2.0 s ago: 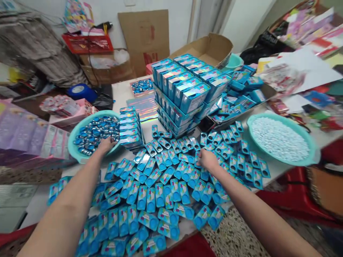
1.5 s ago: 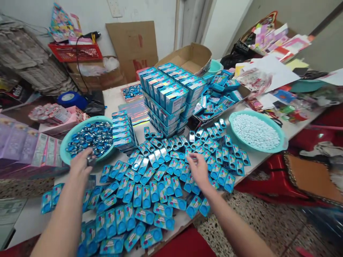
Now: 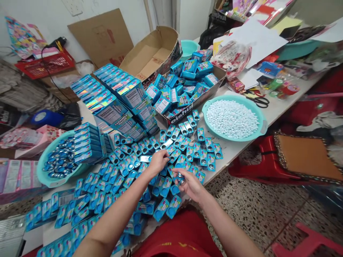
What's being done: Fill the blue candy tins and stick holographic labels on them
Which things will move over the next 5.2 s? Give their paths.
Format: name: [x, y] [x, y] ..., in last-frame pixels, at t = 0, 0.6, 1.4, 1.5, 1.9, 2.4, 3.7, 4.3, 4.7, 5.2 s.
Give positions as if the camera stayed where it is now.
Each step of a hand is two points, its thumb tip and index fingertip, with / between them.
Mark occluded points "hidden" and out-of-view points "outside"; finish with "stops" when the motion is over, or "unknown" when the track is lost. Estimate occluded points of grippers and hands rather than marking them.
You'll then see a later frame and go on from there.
handful of shiny blue round caps: [181, 179] [187, 176] [177, 171] [178, 171] [180, 170] [182, 170] [185, 165] [193, 167] [199, 163] [189, 167]
left hand: [168, 159]/[168, 159] [175, 157]/[176, 152] [174, 161]/[177, 161] [174, 163]/[177, 162] [168, 160]/[169, 160] [165, 154]/[165, 149] [167, 147]/[168, 141] [176, 144]/[176, 143] [177, 144]/[175, 138] [185, 162]/[187, 162]
right hand: [177, 169]/[173, 170] [183, 162]/[180, 163] [175, 160]/[174, 163] [175, 161]/[175, 163] [175, 160]/[175, 164] [176, 161]/[179, 164] [181, 155]/[182, 156] [188, 159]/[186, 156] [196, 155]/[193, 154] [188, 156]/[184, 159]

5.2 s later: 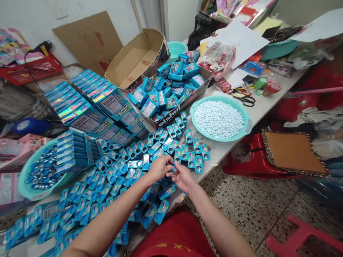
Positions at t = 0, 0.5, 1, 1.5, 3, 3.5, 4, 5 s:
handful of shiny blue round caps: [175, 171] [184, 168] [182, 166] [174, 167] hidden hidden hidden hidden
handful of shiny blue round caps: hidden hidden hidden hidden hidden hidden [28, 191] [125, 201]
left hand: [172, 166]/[174, 166] [170, 149]/[170, 144] [179, 157]/[179, 151] [174, 170]/[179, 166] [97, 158]/[98, 159] unknown
right hand: [174, 160]/[171, 162] [184, 162]/[182, 161] [183, 162]/[182, 161] [176, 166]/[176, 166] [186, 158]/[187, 157] [185, 157]/[185, 156] [159, 170]/[166, 168] [126, 186]/[124, 190]

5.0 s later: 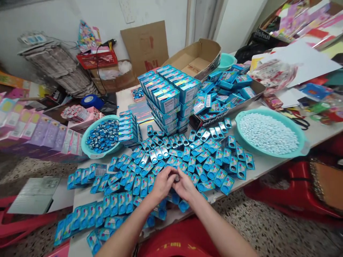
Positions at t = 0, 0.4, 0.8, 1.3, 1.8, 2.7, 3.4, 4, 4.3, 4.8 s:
handful of shiny blue round caps: [175, 178] [175, 174] [172, 176] [167, 171] [163, 151] [167, 156] [171, 160] [175, 156] [173, 157] hidden
left hand: [173, 174]/[178, 173] [172, 173]/[174, 172] [168, 171]/[171, 171] [148, 154]/[149, 154] [145, 149]/[145, 145] [145, 149]/[145, 145] [156, 149]/[158, 148] [160, 142]/[159, 137] [171, 155]/[175, 153] [168, 146]/[167, 142]
right hand: [175, 166]/[174, 169] [174, 167]/[171, 166] [169, 168]/[170, 168] [164, 164]/[165, 166] [156, 152]/[160, 150] [146, 142]/[148, 141] [166, 151]/[166, 155] [175, 152]/[174, 150] [173, 153]/[170, 152] [179, 149]/[177, 149]

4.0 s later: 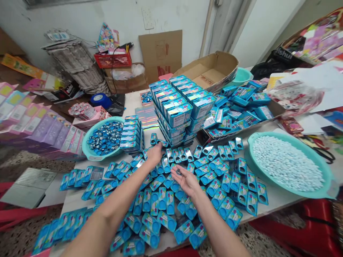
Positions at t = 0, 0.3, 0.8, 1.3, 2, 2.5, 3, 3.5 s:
handful of shiny blue round caps: hidden hidden hidden hidden hidden hidden [97, 146] [168, 180]
left hand: [164, 153]/[163, 147] [174, 170]/[178, 168] [172, 158]/[171, 153] [170, 156]/[171, 152] [170, 158]/[168, 156] [115, 148]/[110, 145] [101, 140]/[101, 140] [167, 186]/[172, 177]
right hand: [178, 168]/[177, 165] [176, 168]/[173, 167] [183, 165]/[181, 164] [186, 164]/[182, 164] [175, 164]/[172, 157] [176, 167]/[172, 157] [170, 166]/[170, 157] [171, 171]/[164, 167]

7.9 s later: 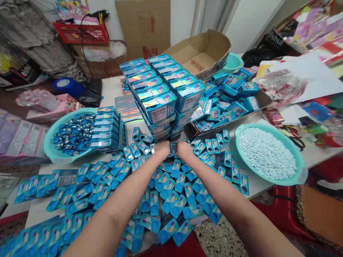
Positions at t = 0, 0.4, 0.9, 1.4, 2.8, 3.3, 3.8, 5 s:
handful of shiny blue round caps: hidden [185, 161] [195, 168] hidden hidden hidden hidden hidden
left hand: [170, 155]/[169, 149] [176, 155]/[175, 152] [183, 152]/[185, 150] unknown
right hand: [176, 153]/[176, 149] [184, 152]/[181, 154] [195, 163]/[193, 161] [199, 152]/[203, 148] [192, 146]/[193, 143] [192, 147]/[194, 148] [193, 146]/[195, 147] [144, 163]/[146, 163]

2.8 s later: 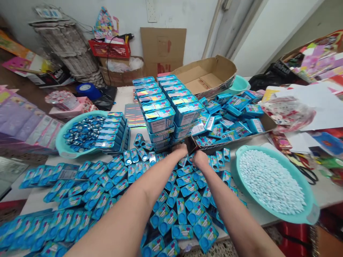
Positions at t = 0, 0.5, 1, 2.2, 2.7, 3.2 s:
handful of shiny blue round caps: hidden hidden hidden [141, 176] [150, 176] [157, 182]
left hand: [188, 153]/[185, 151] [144, 163]/[146, 165] [94, 151]/[92, 147] [141, 172]/[144, 172] [138, 158]/[142, 158] [142, 146]/[143, 142]
right hand: [190, 160]/[192, 157] [190, 161]/[192, 162] [191, 160]/[193, 162] [139, 169]/[142, 170] [149, 166]/[149, 168] [152, 172]/[156, 173]

